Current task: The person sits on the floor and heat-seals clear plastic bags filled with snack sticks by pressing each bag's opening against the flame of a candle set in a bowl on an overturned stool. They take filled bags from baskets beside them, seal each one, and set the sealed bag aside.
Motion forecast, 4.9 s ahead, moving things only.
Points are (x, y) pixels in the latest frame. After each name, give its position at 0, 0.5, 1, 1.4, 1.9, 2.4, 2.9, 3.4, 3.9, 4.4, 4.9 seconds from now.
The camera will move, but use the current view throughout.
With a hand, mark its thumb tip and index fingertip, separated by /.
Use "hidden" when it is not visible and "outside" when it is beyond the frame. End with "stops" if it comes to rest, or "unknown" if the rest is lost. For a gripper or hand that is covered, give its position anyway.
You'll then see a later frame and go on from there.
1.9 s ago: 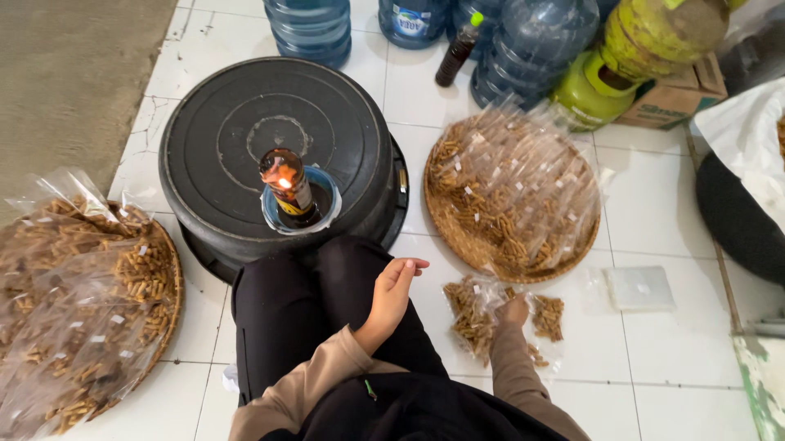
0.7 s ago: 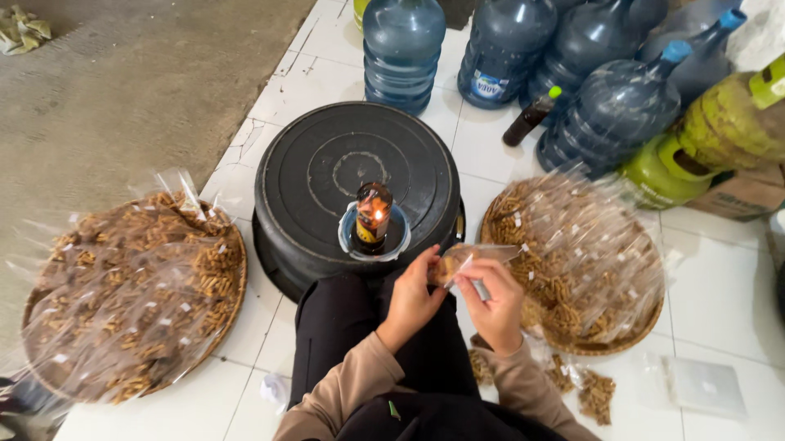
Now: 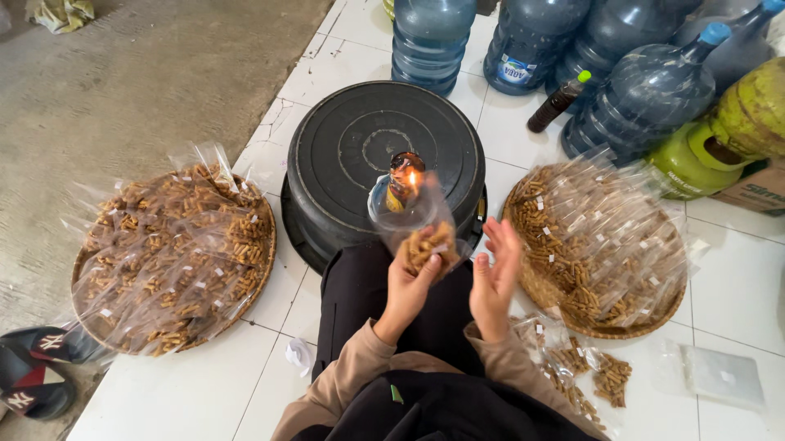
clear bag of snack sticks: (422, 240) (456, 280) (435, 290) (420, 305) (416, 303) (415, 302) (414, 301) (412, 306) stops
left hand: (436, 259)/(431, 233) (464, 358)/(441, 243) (427, 306)/(439, 241) (393, 277)/(406, 281) (389, 271)/(376, 257) (400, 278)/(400, 260) (398, 265)/(399, 259) (407, 262)/(403, 261) (403, 263)/(400, 263) (395, 265)/(395, 266) (391, 268)/(389, 265)
right hand: (493, 257)/(501, 238) (493, 254)/(467, 217) (459, 244)/(452, 239) (449, 273)/(446, 276) (447, 267)/(442, 265) (438, 276)/(438, 262) (436, 262)/(437, 262) (430, 262)/(430, 264) (408, 264)/(409, 261) (409, 265)/(411, 262) (404, 268)/(404, 265)

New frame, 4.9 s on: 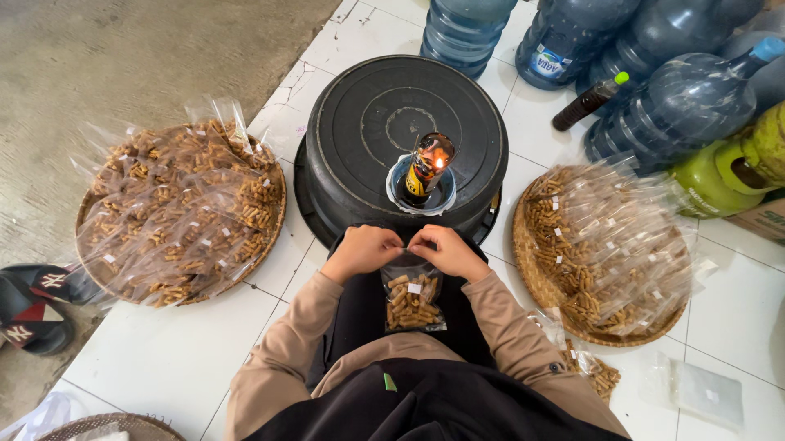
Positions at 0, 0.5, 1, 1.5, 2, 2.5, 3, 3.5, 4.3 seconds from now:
clear bag of snack sticks: (413, 295) (412, 289) (411, 280) (416, 273) (429, 255) (422, 247) (428, 233) (431, 228) (431, 227)
left hand: (399, 250)/(397, 247) (408, 246)/(403, 246) (401, 240)/(394, 238) (397, 242)/(387, 242) (437, 228)/(433, 226) (421, 212)/(416, 215) (419, 198)/(418, 205) (422, 193)/(421, 202) (424, 192)/(422, 200)
right hand: (413, 252)/(413, 249) (423, 244)/(424, 239) (438, 239)/(444, 239) (443, 241)/(449, 243) (450, 217)/(452, 221) (438, 211)/(427, 212) (438, 192)/(434, 195) (441, 187)/(439, 189) (443, 186)/(442, 187)

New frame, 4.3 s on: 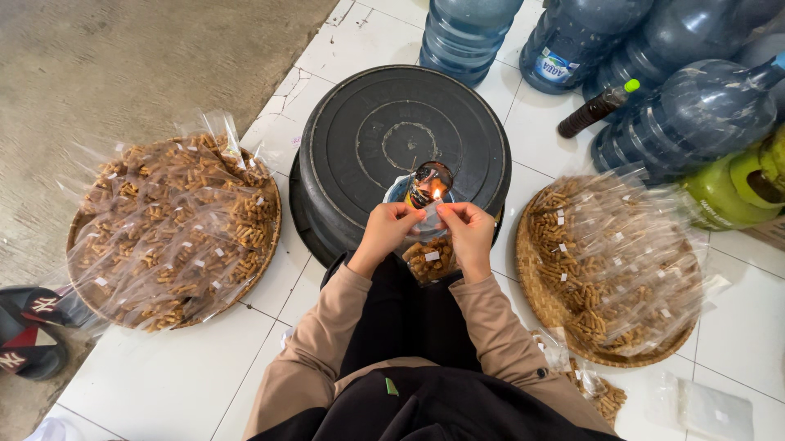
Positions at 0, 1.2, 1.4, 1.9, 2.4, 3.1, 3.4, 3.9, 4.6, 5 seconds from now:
clear bag of snack sticks: (430, 249) (434, 245) (434, 243) (435, 242) (436, 241) (438, 238) (438, 236) (439, 234) stops
right hand: (443, 207)/(442, 207) (450, 203)/(448, 203) (451, 201)/(450, 202) (453, 200)/(452, 200) (456, 198)/(455, 199) (459, 195)/(459, 198) (458, 194)/(458, 196) (461, 192)/(460, 195) stops

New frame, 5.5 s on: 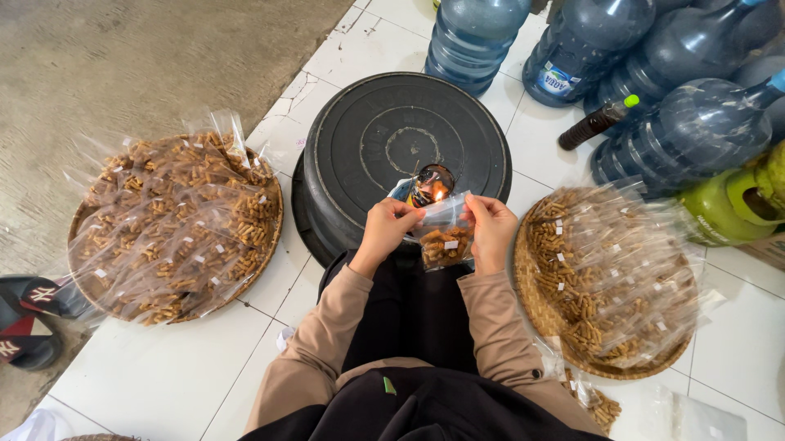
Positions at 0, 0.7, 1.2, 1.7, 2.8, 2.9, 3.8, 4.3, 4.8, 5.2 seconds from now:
clear bag of snack sticks: (446, 236) (448, 234) (450, 234) (453, 234) (460, 232) stops
left hand: (422, 212)/(418, 215) (421, 213)/(419, 215) (422, 212)/(421, 211) (425, 211)/(423, 213) (428, 208)/(430, 208) stops
right hand: (471, 197)/(472, 199) (475, 194)/(475, 197) (478, 194)/(478, 197) (484, 195)/(484, 198) (494, 199)/(493, 201) (495, 199)/(494, 202) (504, 203)/(503, 205) stops

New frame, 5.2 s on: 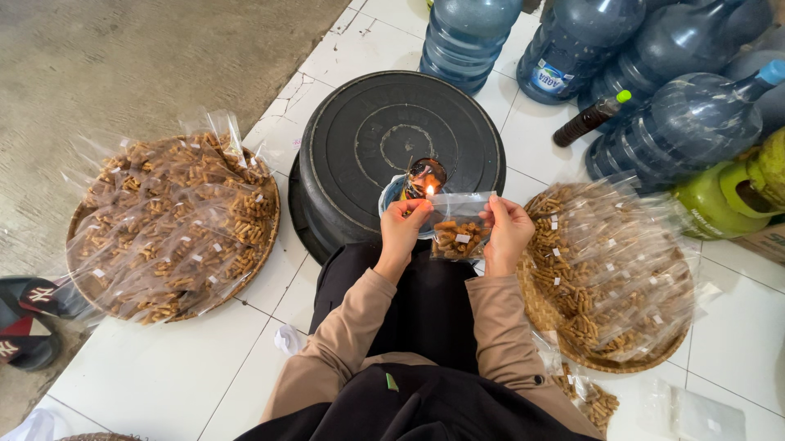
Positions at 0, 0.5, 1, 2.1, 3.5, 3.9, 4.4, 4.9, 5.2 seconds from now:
clear bag of snack sticks: (460, 229) (454, 227) (447, 227) (431, 230) (405, 244) (396, 282) (396, 366) (396, 381) (411, 380)
left hand: (427, 203)/(430, 205) (420, 202)/(422, 203) (412, 203)/(412, 205) (392, 206)/(393, 207) (370, 219)/(369, 219) (378, 248)/(375, 246) (395, 266)/(389, 265) (379, 283)/(374, 281) (383, 293)/(382, 288)
right hand: (495, 197)/(495, 199) (488, 194)/(488, 197) (481, 191)/(482, 193) (460, 189)/(460, 192) (439, 199)/(438, 201) (454, 237)/(453, 240) (396, 322)/(402, 269) (434, 314)/(446, 267) (455, 307)/(465, 271)

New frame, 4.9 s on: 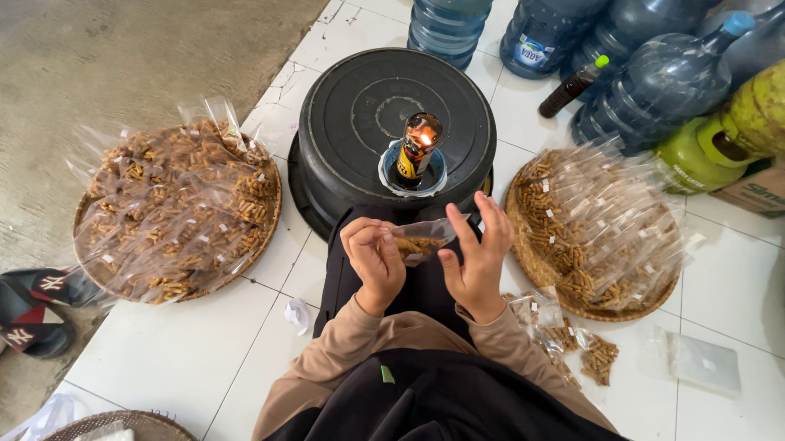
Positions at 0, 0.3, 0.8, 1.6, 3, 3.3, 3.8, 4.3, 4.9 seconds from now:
clear bag of snack sticks: (418, 243) (427, 260) (423, 286) (444, 300) (535, 319) stops
clear bag of snack sticks: hidden hidden hidden hidden (560, 250) (473, 247) (459, 251) (432, 280) (404, 282)
left hand: (386, 231)/(382, 228) (390, 243)/(389, 239) (405, 253)/(411, 249) (393, 263)/(409, 256) (476, 298)/(473, 254) (471, 266)/(449, 223) (442, 277)/(442, 220) (410, 242)/(419, 216) (406, 241)/(446, 241)
right hand: (441, 248)/(448, 207) (459, 247)/(466, 215) (451, 249)/(425, 252) (479, 295)/(443, 291) (569, 250)/(577, 254) (479, 253)/(489, 251) (488, 226)/(468, 196) (460, 244)/(446, 219) (431, 258)/(439, 233)

